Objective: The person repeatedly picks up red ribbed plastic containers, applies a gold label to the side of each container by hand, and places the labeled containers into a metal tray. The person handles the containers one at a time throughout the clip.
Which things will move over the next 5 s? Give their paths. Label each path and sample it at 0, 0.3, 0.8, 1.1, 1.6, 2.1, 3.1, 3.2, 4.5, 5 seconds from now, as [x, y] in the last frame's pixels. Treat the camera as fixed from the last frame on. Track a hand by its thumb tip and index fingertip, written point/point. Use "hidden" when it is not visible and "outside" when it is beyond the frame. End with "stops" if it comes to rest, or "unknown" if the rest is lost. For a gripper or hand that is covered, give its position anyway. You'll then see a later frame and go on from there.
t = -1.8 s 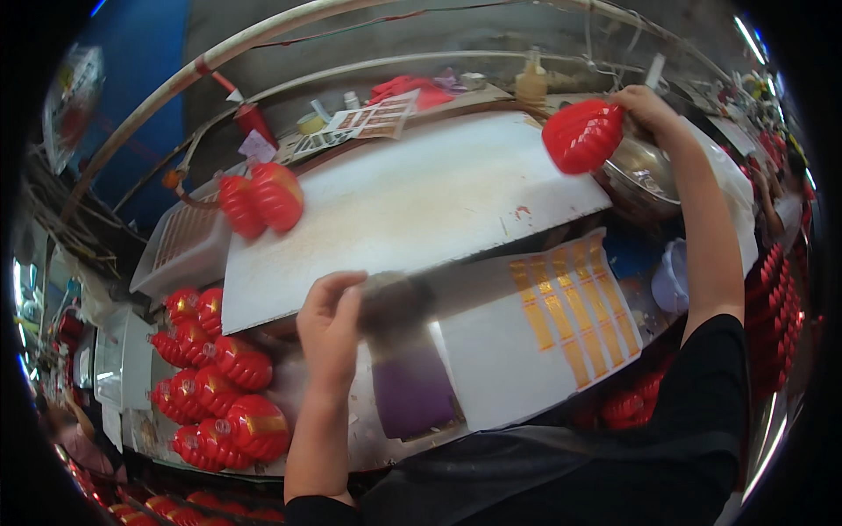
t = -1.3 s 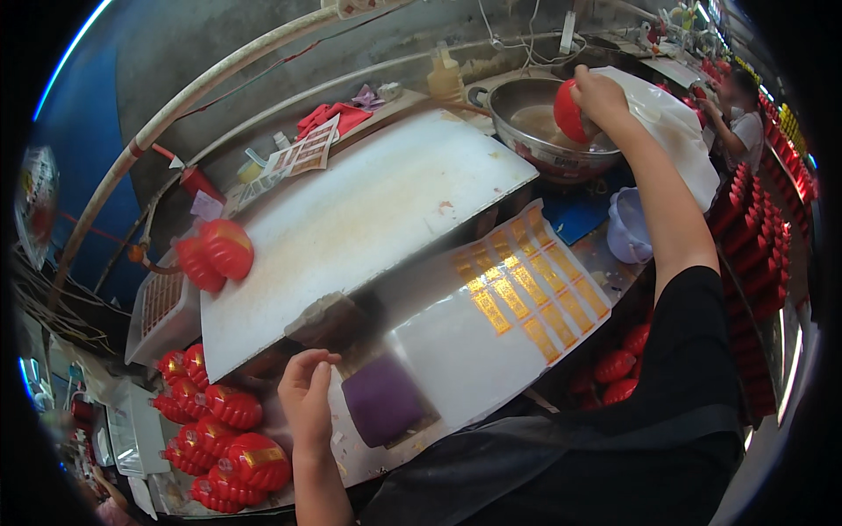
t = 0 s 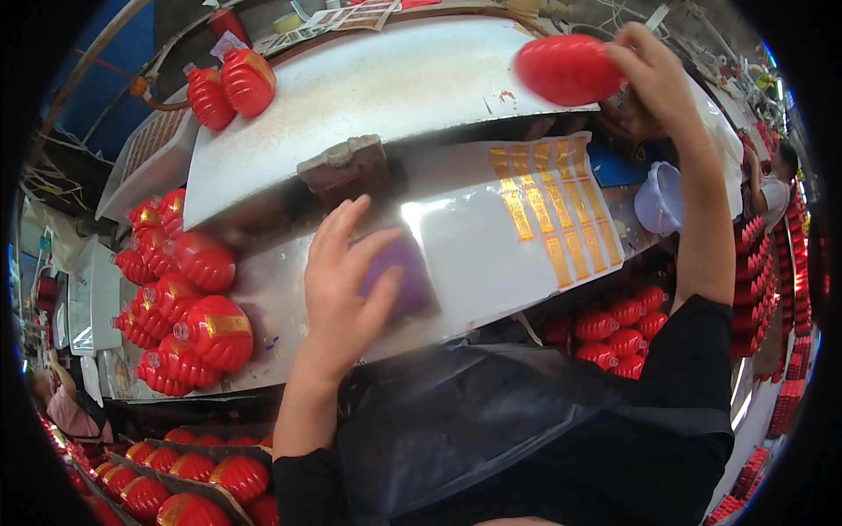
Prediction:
red ribbed plastic container: [566, 70] [415, 259] [372, 236] stops
gold label with characters: [517, 210] [515, 226] [511, 249] [509, 264] [487, 247] [369, 218] [374, 228] stops
flat brown scraper: [634, 116] [480, 249] [510, 257] [524, 260] [547, 267] hidden [450, 256] [461, 257] [452, 282] [463, 278]
left hand: [386, 271]/[389, 235] [425, 284]/[415, 229] [354, 231]/[329, 193] [364, 232]/[332, 190] [370, 240]/[333, 198] [359, 219]/[327, 187] [392, 270]/[330, 202] [394, 277]/[324, 206] [347, 236]/[327, 205] [350, 247]/[330, 208]
right hand: [609, 47]/[617, 49] [409, 195]/[424, 187] [534, 293]/[522, 267] [525, 318]/[518, 289] [493, 227]/[498, 242] [408, 258]/[389, 244] [396, 219]/[383, 173] [401, 215]/[392, 168] [393, 237]/[392, 180] [399, 237]/[398, 190]

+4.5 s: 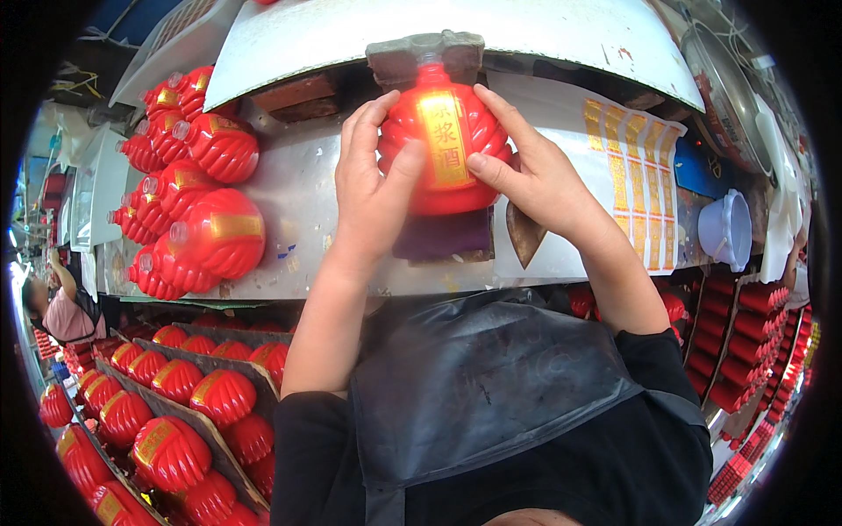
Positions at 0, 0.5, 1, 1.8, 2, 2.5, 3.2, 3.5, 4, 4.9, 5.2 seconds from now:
gold label with characters: [443, 138] [444, 138] [445, 137] [444, 139] [446, 141] [450, 144] [451, 146] [448, 157] [447, 140] stops
flat brown scraper: [524, 231] [535, 230] [524, 234] [543, 189] [526, 190] [514, 191] [526, 188] [448, 121] [456, 186] [523, 164] [530, 175]
left hand: [414, 143]/[393, 100] [414, 158]/[396, 105] [430, 165]/[406, 107] [430, 156]/[389, 89] [442, 158]/[393, 88] [454, 166]/[406, 85] [451, 170]/[434, 94] [450, 170]/[430, 89] [411, 139]/[390, 100] [436, 172]/[404, 117] [414, 172]/[396, 118]
right hand: [471, 159]/[479, 93] [479, 161]/[481, 106] [469, 173]/[483, 96] [511, 102]/[495, 78] [484, 113]/[465, 87] [462, 132]/[449, 92] [471, 126]/[464, 93] [459, 115]/[433, 93] [485, 194]/[476, 192] [522, 182]/[522, 161] [526, 130]/[512, 121]

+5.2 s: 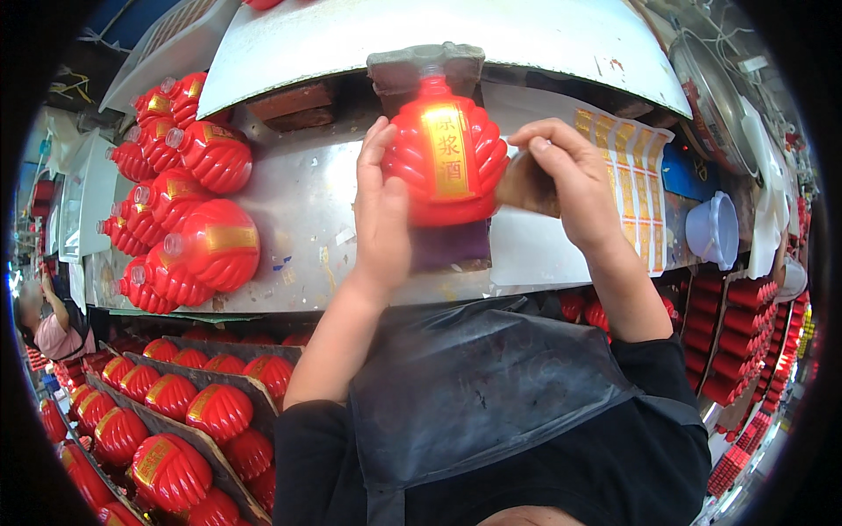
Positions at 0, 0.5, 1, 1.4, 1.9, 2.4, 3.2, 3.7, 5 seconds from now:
red ribbed plastic container: [443, 155] [446, 157] [447, 157] [444, 156] [441, 155] [445, 158] [446, 161] [446, 165] [426, 168]
gold label with characters: [447, 151] [449, 151] [448, 152] [448, 151] [448, 151] [448, 151] [448, 151] [448, 151] [427, 157]
flat brown scraper: [528, 185] [510, 232] [510, 235] [530, 160] [449, 169] [452, 104] [456, 80] [454, 91] [456, 182]
left hand: [415, 184]/[396, 129] [405, 177]/[398, 128] [408, 178]/[398, 128] [440, 195]/[393, 129] [420, 190]/[387, 132] [406, 177]/[391, 127] [427, 160]/[394, 104] [404, 121]/[408, 89] [381, 90]/[382, 83]
right hand: [524, 142]/[510, 132] [467, 170]/[502, 135] [466, 180]/[502, 133] [529, 93]/[502, 112] [474, 176]/[463, 166] [460, 96]/[449, 66] [462, 76]/[451, 50] [459, 84]/[449, 57] [487, 198]/[482, 184]

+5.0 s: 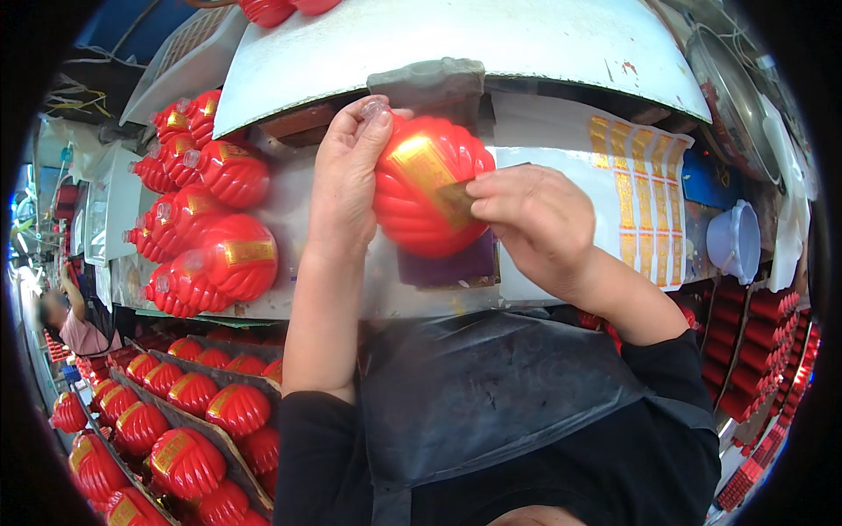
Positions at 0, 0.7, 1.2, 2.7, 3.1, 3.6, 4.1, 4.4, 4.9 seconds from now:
red ribbed plastic container: [432, 185] [442, 195] [437, 191] [414, 183] [370, 167] [221, 54] [235, 54] [238, 46] [238, 46]
gold label with characters: [430, 176] [464, 196] [459, 188] [421, 166] [382, 163] [232, 44] [238, 44] [249, 35] [249, 35]
flat brown scraper: [457, 203] [486, 138] [497, 138] [460, 214] [539, 157] [593, 213] [688, 361] hidden hidden
left hand: [382, 110]/[385, 101] [399, 135]/[398, 116] [387, 135]/[381, 122] [329, 138]/[339, 132] [264, 120]/[269, 107] [175, 35]/[170, 33] [186, 28]/[175, 34] [171, 26]/[148, 35] [299, 27]/[296, 6]
right hand: [489, 218]/[482, 205] [497, 142]/[497, 116] [499, 146]/[502, 116] [456, 223]/[448, 207] [548, 135]/[540, 113] [605, 198]/[590, 186] [715, 318]/[706, 328] [638, 331]/[644, 339] [633, 328]/[644, 335]

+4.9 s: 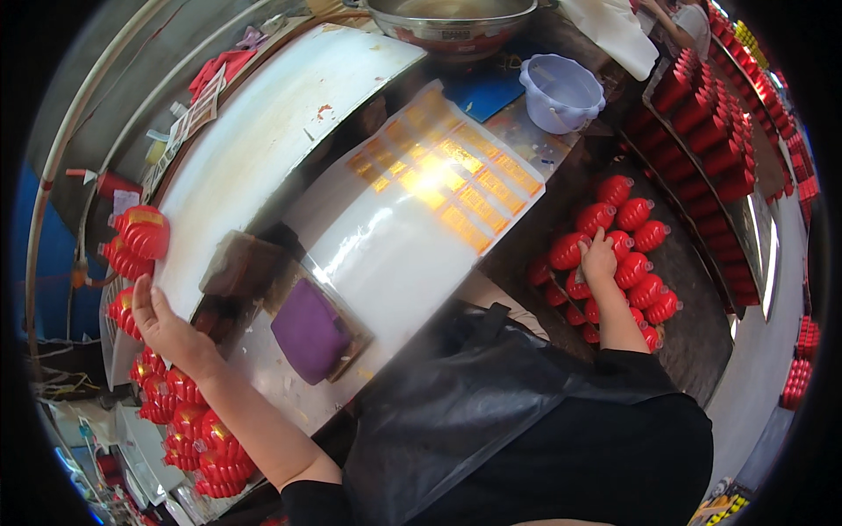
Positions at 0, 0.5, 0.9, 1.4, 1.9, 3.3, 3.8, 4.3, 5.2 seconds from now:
red ribbed plastic container: [568, 251] [565, 251] [611, 83] outside [448, 2] [277, 304] [275, 301] [274, 299] [254, 309]
gold label with characters: [368, 171] [368, 171] [368, 171] [368, 171] [368, 171] [368, 171] [406, 243] [430, 268] [261, 304]
flat brown scraper: hidden hidden [684, 127] [499, 1] [492, 18] [452, 234] hidden hidden hidden
left hand: [152, 288]/[143, 275] [195, 302]/[189, 288] [229, 288]/[226, 272] [258, 324]/[255, 311] [260, 320]/[258, 307] [269, 318]/[233, 297] [265, 314]/[231, 300] [259, 312]/[237, 296] [252, 293]/[229, 280]
right hand: [580, 244]/[596, 238] [580, 239]/[586, 231] [670, 64]/[667, 75] outside outside [417, 204]/[409, 191] [470, 283]/[438, 259] [471, 295]/[453, 283] [310, 322]/[287, 317]

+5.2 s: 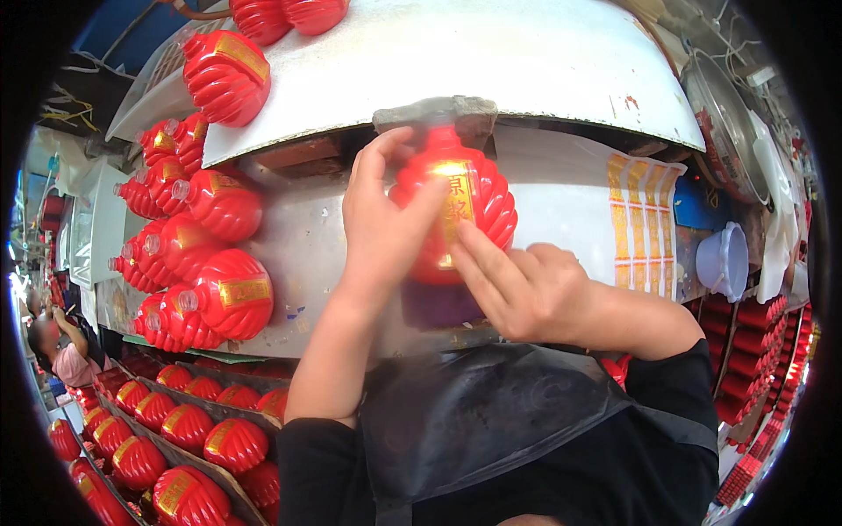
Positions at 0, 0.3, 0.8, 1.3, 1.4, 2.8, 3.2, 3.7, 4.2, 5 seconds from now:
flat brown scraper: hidden [519, 275] [536, 273] [522, 297] [522, 297] [523, 269] [525, 270] [448, 158] [487, 237] [512, 283]
left hand: [442, 180]/[409, 135] [453, 227]/[439, 160] [447, 221]/[422, 146] [443, 233]/[410, 159] [443, 233]/[410, 159] [448, 216]/[440, 148] [448, 217]/[437, 149] [444, 215]/[422, 140] [437, 225]/[400, 164] [437, 235]/[392, 173]
right hand: [489, 272]/[476, 251] [479, 229]/[479, 176] [487, 211]/[478, 146] [473, 240]/[482, 147] [472, 241]/[482, 147] [483, 210]/[469, 154] [481, 212]/[468, 157] [476, 158]/[452, 135] [508, 265]/[500, 264] [477, 234]/[495, 154]

